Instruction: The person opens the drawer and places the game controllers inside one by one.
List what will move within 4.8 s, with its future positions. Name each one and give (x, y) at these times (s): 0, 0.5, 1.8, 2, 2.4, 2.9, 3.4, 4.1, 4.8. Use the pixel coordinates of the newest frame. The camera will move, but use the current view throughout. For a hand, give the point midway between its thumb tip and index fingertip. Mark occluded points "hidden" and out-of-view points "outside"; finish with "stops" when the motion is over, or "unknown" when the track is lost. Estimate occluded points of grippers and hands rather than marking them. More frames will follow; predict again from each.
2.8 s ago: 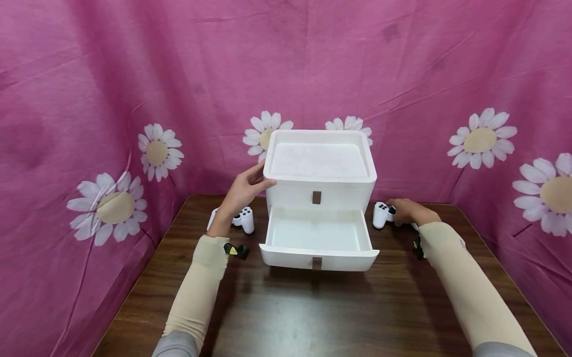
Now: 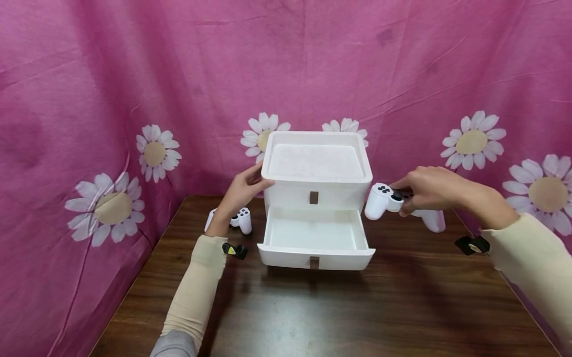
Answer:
white game controller: (406, 203) (383, 203) (326, 221) (322, 225) stops
right hand: (400, 205) (379, 209) (327, 228) (324, 231) (322, 235) (320, 236) (321, 225) (334, 238) (328, 271)

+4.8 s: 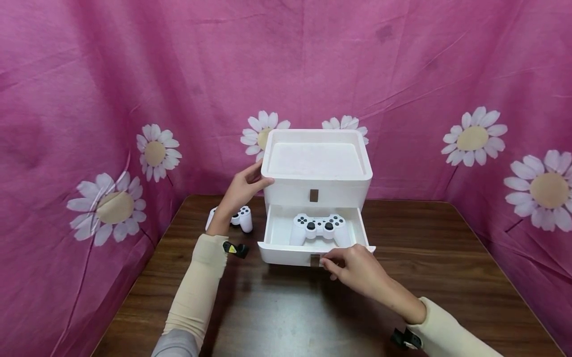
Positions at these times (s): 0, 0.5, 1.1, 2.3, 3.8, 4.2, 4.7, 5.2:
white drawer with brown pull tab: (316, 247) (316, 247) (316, 246) (315, 227) (313, 215) stops
right hand: (328, 268) (323, 271) (316, 272) (315, 238) (319, 217) (352, 191) (373, 169) (362, 168)

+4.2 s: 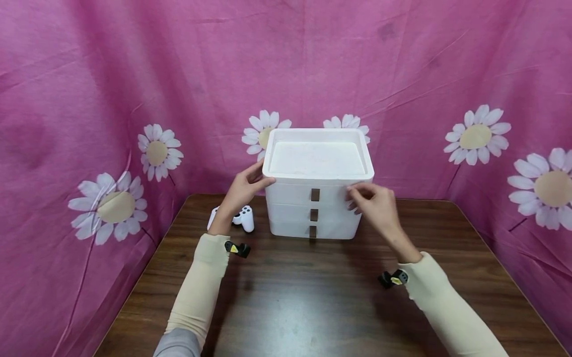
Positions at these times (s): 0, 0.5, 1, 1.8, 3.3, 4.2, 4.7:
left hand: (275, 167) (276, 167) (275, 167) (266, 198) (324, 238) (326, 240) (325, 248)
right hand: (353, 190) (374, 167) (364, 167) stops

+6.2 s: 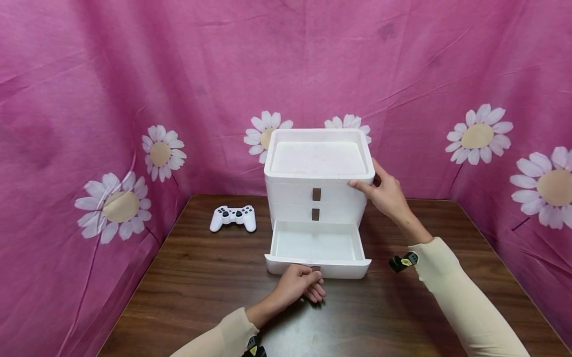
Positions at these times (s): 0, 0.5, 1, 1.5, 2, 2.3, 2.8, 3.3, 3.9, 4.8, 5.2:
left hand: (330, 283) (323, 285) (294, 248) (262, 211) (246, 207) (240, 213) (242, 216) (241, 216) (242, 219) (241, 217) (248, 218)

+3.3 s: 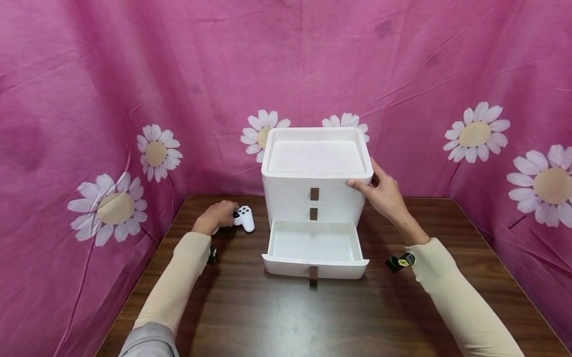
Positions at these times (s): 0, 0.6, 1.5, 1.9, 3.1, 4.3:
white game controller: (231, 217) (232, 219) (231, 214) (237, 213) (310, 225) (316, 238)
left hand: (239, 216) (239, 219) (239, 217) (245, 219) (317, 229) (323, 242)

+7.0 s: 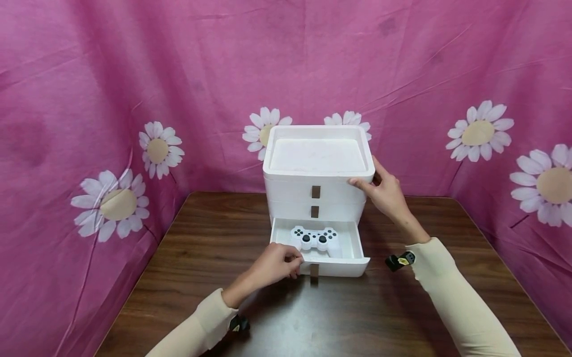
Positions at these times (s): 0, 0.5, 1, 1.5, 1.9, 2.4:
white drawer with brown pull tab: (316, 255) (316, 255) (316, 255) (316, 254) (315, 249) (315, 238)
left hand: (309, 268) (316, 283) (325, 284) (328, 275) (327, 266) (327, 248)

